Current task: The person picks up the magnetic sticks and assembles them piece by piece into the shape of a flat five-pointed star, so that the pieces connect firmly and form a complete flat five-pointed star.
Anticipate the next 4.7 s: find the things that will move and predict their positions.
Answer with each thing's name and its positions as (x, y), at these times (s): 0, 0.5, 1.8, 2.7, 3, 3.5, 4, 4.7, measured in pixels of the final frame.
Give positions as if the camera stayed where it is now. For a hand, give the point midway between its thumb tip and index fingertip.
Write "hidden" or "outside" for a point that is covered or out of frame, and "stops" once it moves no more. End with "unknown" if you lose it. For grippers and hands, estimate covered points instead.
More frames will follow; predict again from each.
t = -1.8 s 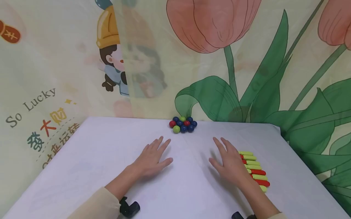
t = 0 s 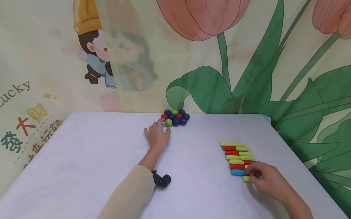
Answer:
lime green magnetic ball: (168, 123) (169, 123) (167, 130) (168, 142) (169, 147) (172, 150) stops
lime green magnetic stick: (248, 179) (251, 181) (228, 167) (199, 154) (194, 151) (187, 150) (183, 150) (183, 149)
left hand: (165, 124) (167, 124) (166, 130) (167, 142) (169, 147) (171, 150) stops
right hand: (248, 176) (247, 182) (223, 170) (196, 155) (190, 152) (181, 151) stops

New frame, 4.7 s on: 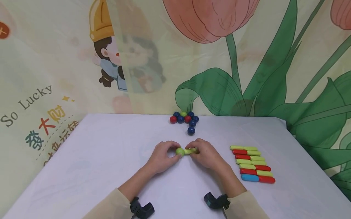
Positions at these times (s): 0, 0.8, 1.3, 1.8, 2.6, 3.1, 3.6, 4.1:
lime green magnetic stick: (191, 151) (186, 148) (182, 146) (181, 146) (178, 143) stops
right hand: (188, 153) (185, 146) (184, 145) (193, 149) (220, 153) (234, 157) (248, 171) (252, 180)

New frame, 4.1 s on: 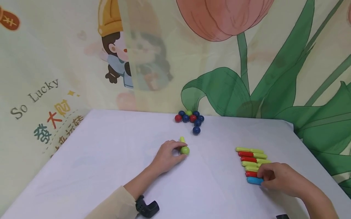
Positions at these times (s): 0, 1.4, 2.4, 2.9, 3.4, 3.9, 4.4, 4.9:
light blue magnetic stick: (255, 181) (256, 179) (221, 159) (204, 152) (197, 151) stops
right hand: (259, 183) (256, 182) (220, 163) (203, 155) (196, 153) (197, 153) (199, 139) (198, 132)

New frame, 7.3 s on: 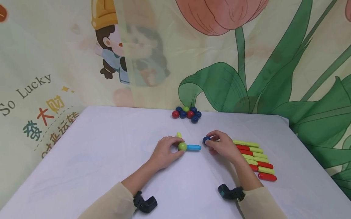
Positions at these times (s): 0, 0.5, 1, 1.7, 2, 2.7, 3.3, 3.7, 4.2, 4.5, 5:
dark blue magnetic ball: (207, 141) (206, 147) stops
red magnetic stick: (268, 177) (268, 177) (268, 177) (268, 177) (268, 177) (268, 177) (265, 177) (266, 177) (264, 179) (259, 173) (248, 160)
right hand: (206, 140) (204, 146) (206, 149) (219, 155) (227, 159) (250, 167) (262, 178) (264, 180) (262, 183) (255, 176) (246, 164)

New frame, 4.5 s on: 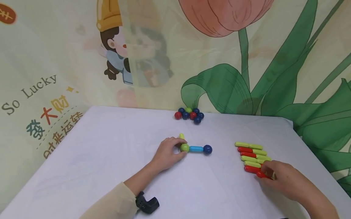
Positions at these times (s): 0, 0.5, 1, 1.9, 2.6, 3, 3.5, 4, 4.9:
lime green magnetic ball: (185, 148) (184, 148) (185, 148) (184, 148) (184, 148) (185, 148) (181, 145) (180, 143) (175, 141)
light blue magnetic stick: (196, 149) (196, 149) (196, 149) (196, 149) (196, 149) (196, 150) (193, 150) (190, 151) (180, 151)
dark blue magnetic ball: (208, 150) (208, 150) (208, 150) (208, 150) (208, 150) (208, 151) (203, 154) (199, 158) (184, 161)
red magnetic stick: (263, 175) (252, 162) (236, 150) (218, 141) (214, 142) (213, 143) (212, 148) (210, 154) (196, 165)
left hand: (185, 148) (185, 149) (186, 149) (186, 149) (186, 149) (186, 148) (183, 146) (181, 144) (176, 139)
right hand: (259, 179) (250, 167) (233, 153) (217, 140) (213, 140) (213, 140) (213, 144) (211, 151) (197, 163)

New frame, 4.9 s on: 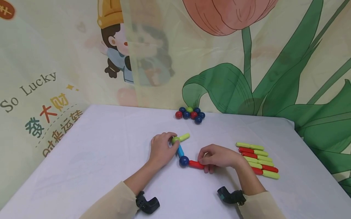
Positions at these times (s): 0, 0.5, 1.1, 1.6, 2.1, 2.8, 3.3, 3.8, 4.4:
dark blue magnetic ball: (198, 120) (198, 120) (198, 120) (202, 124) (200, 128) (195, 133) stops
right hand: (198, 163) (202, 136) (199, 123) (203, 123) (200, 127) (194, 132) (194, 133) (194, 132) (201, 132)

